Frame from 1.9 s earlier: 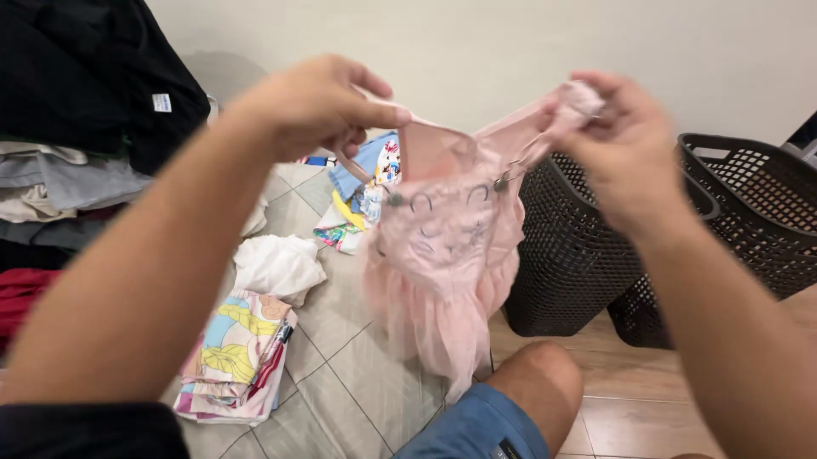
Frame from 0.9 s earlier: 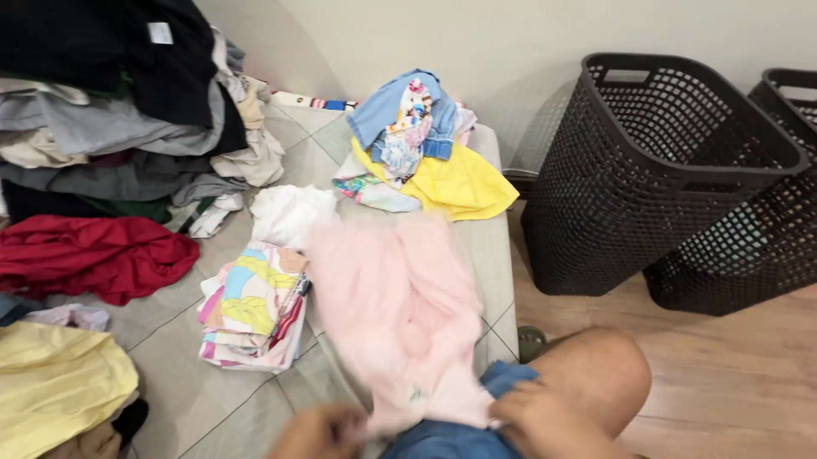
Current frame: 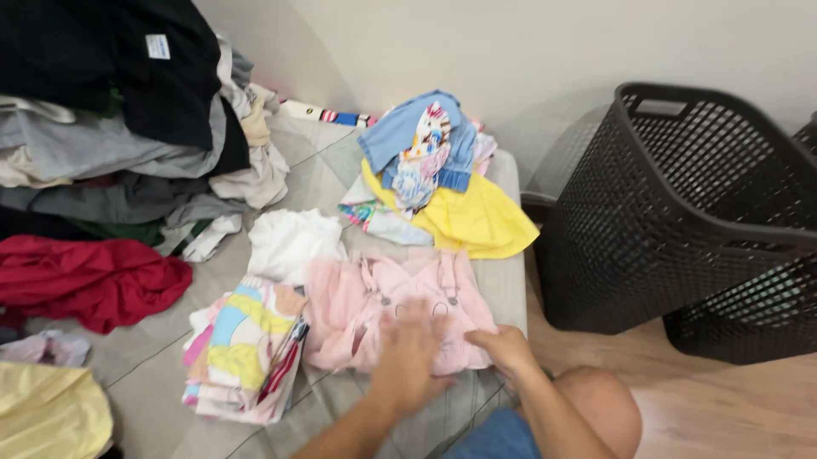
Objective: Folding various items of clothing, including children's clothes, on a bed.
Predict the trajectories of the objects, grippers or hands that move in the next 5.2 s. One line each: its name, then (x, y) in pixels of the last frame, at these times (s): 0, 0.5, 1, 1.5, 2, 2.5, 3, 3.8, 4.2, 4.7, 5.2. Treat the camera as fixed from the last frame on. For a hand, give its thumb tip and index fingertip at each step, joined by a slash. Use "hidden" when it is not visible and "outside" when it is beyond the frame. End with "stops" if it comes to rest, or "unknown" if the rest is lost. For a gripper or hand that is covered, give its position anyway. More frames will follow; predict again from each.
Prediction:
pink tulle bunny dress: (398, 312) (392, 308) (377, 324) (367, 278) (295, 245) (307, 252) (287, 241) stops
white donut-print pants: (424, 153) (424, 153) (424, 153) (424, 153) (424, 153) (424, 153) (433, 151) (515, 376) (561, 328) (499, 398) (447, 271)
left hand: (458, 382)/(446, 316) (431, 406)/(413, 371) (406, 402)/(406, 339) (342, 263)/(345, 261) (243, 233)/(246, 223) (333, 275)/(312, 240) (414, 173)/(414, 150) (475, 302)/(458, 291) (502, 322)/(506, 301) (427, 298)/(421, 275) (403, 194)/(395, 200)
right hand: (473, 337)/(473, 340) (359, 363)/(360, 342) (469, 370)/(456, 341) (464, 364)/(456, 350) (455, 364)/(456, 354) (452, 368)/(455, 360) (455, 350)/(458, 344) (553, 312)/(556, 294) (538, 314)/(553, 319) (594, 326)/(573, 342) (500, 203)/(516, 206)

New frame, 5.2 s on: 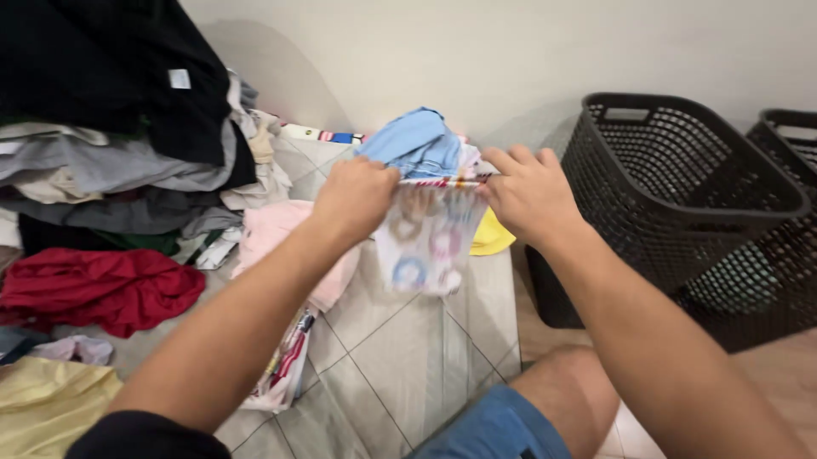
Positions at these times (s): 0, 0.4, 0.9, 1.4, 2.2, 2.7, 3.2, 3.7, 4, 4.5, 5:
white donut-print pants: (428, 233) (408, 319) (403, 292) (340, 287) (284, 299) stops
light blue denim pants: (415, 144) (415, 144) (415, 144) (415, 144) (415, 144) (432, 110) (539, 210) (610, 188) (587, 166) (578, 193) (630, 154)
left hand: (395, 181)/(389, 186) (374, 395)/(379, 379) (387, 283)/(390, 259) (361, 283)/(331, 271) (406, 204)/(420, 195) (445, 74)/(439, 77) (610, 110)/(588, 100) (511, 112)/(527, 115) (608, 30)/(601, 55) (524, 52)/(570, 32) (559, 66)/(525, 83)
right hand: (482, 187)/(497, 190) (470, 370)/(468, 365) (422, 308)/(449, 297) (427, 269)/(420, 251) (435, 327)/(451, 294) (452, 304)/(457, 292) (610, 105)/(622, 28) (720, 80)/(691, 20) (656, 172)/(649, 88) (646, 179)/(649, 146) (716, 146)/(743, 132)

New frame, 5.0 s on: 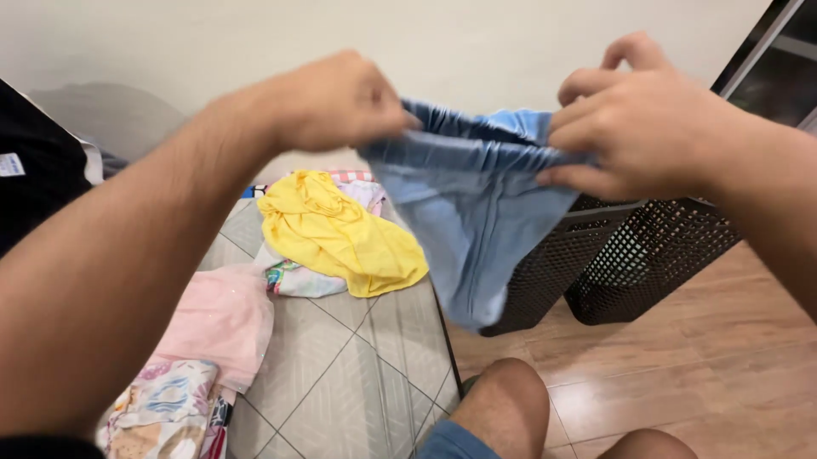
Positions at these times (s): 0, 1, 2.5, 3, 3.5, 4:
light blue denim pants: (475, 204) (347, 301) (327, 380) (329, 340) (362, 369) (339, 370)
left hand: (398, 126)/(375, 142) (292, 140)/(304, 160) (272, 355)/(260, 343) (353, 378)/(354, 350) (308, 363)/(288, 337) (373, 399)/(371, 398)
right hand: (551, 179)/(569, 163) (484, 290)/(483, 298) (379, 321)/(371, 293) (425, 352)/(426, 350) (437, 301)/(409, 338) (388, 331)/(378, 326)

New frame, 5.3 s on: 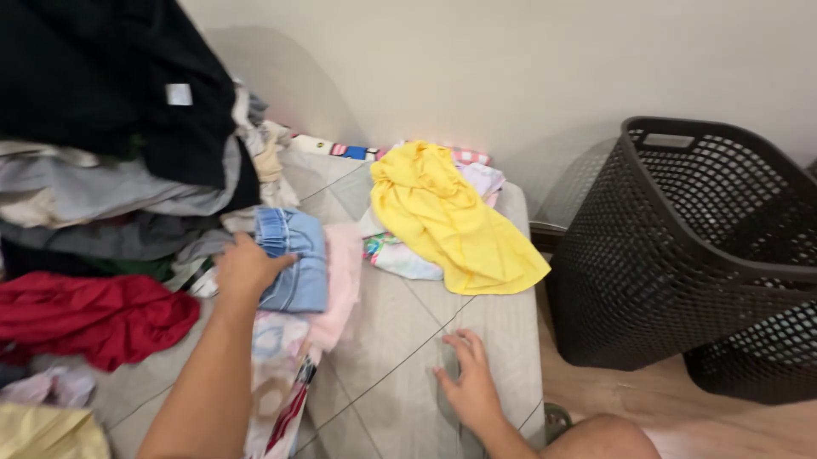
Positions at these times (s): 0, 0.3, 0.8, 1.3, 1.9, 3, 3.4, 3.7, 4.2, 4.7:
light blue denim pants: (292, 259) (314, 265) (310, 257) stops
bright yellow sundress: (451, 219) (451, 219) (447, 215) (449, 201) (566, 195) (565, 107) (440, 435) (434, 431) (429, 309) (446, 339)
left hand: (294, 257)/(244, 245) (332, 260)/(305, 236) (480, 286)/(476, 283) (507, 184)/(507, 203) (430, 35)/(442, 54) (270, 54)/outside outside (292, 451)/(299, 458) (407, 361)/(413, 324) (374, 345)/(394, 335)
right hand: (439, 374)/(444, 340) (441, 368)/(445, 340) (519, 299)/(557, 286) (519, 255)/(516, 236) outside/(815, 152) outside outside outside (468, 391)/(452, 325) (503, 362)/(484, 338)

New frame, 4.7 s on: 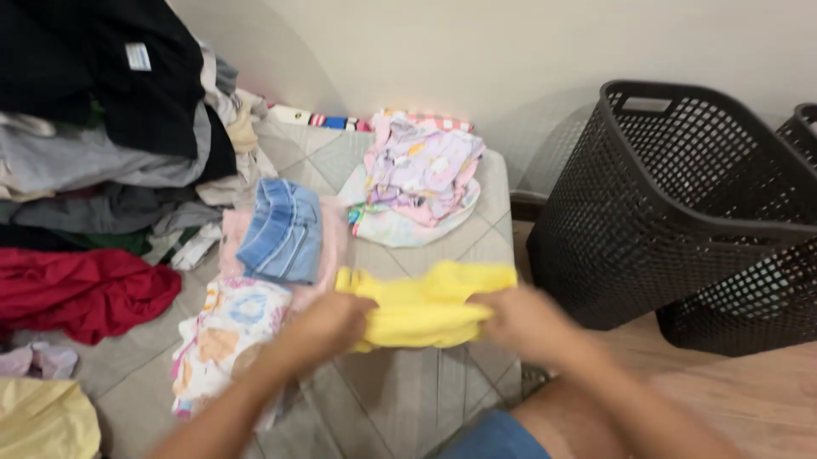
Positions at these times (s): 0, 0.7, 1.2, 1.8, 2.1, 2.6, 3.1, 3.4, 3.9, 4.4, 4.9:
bright yellow sundress: (424, 306) (437, 303) (427, 303) (372, 302) (379, 306) (392, 307) (394, 287) (280, 220) (278, 230) (291, 225) (291, 225)
lilac cartoon-print pants: (419, 168) (419, 168) (419, 168) (419, 168) (419, 168) (419, 168) (419, 168) (419, 168) (419, 168) (419, 168) (435, 162)
left hand: (355, 317)/(375, 306) (404, 257)/(404, 248) (506, 371)/(505, 315) (338, 350)/(345, 334) (385, 347)/(379, 324) (369, 296)/(369, 273) (392, 295)/(386, 272) (254, 196)/(260, 186) (308, 235)/(293, 207) (388, 204)/(395, 173) (466, 95)/(465, 101)
right hand: (482, 327)/(464, 305) (492, 280)/(505, 263) (516, 322)/(511, 328) (397, 337)/(399, 315) (405, 327)/(410, 310) (412, 292)/(438, 264) (448, 294)/(450, 287) (438, 310)/(445, 299) (434, 317)/(437, 304) (428, 320)/(427, 309) (467, 251)/(492, 238)

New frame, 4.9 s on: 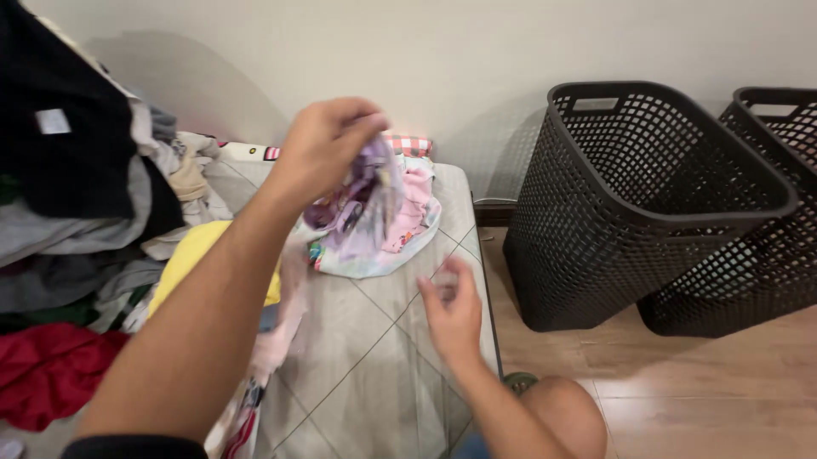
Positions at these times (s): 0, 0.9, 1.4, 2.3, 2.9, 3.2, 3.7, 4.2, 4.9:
lilac cartoon-print pants: (360, 198) (359, 178) outside (342, 249) (343, 279) (399, 365) (548, 423) outside (682, 337)
lilac cartoon-print garment: (370, 185) outside (439, 178) (383, 207) stops
left hand: (381, 125)/(384, 130) outside (141, 324)/(145, 281) (421, 310)/(420, 309) (395, 348)/(390, 346) (354, 385)/(350, 373) (619, 428)/(606, 389) outside (680, 312)/(675, 312)
right hand: (416, 278)/(443, 260) outside (433, 149)/(432, 124) (559, 355)/(573, 336) (596, 397)/(603, 375) (619, 432)/(624, 412) (659, 454)/(662, 443) outside (653, 357)/(674, 317)

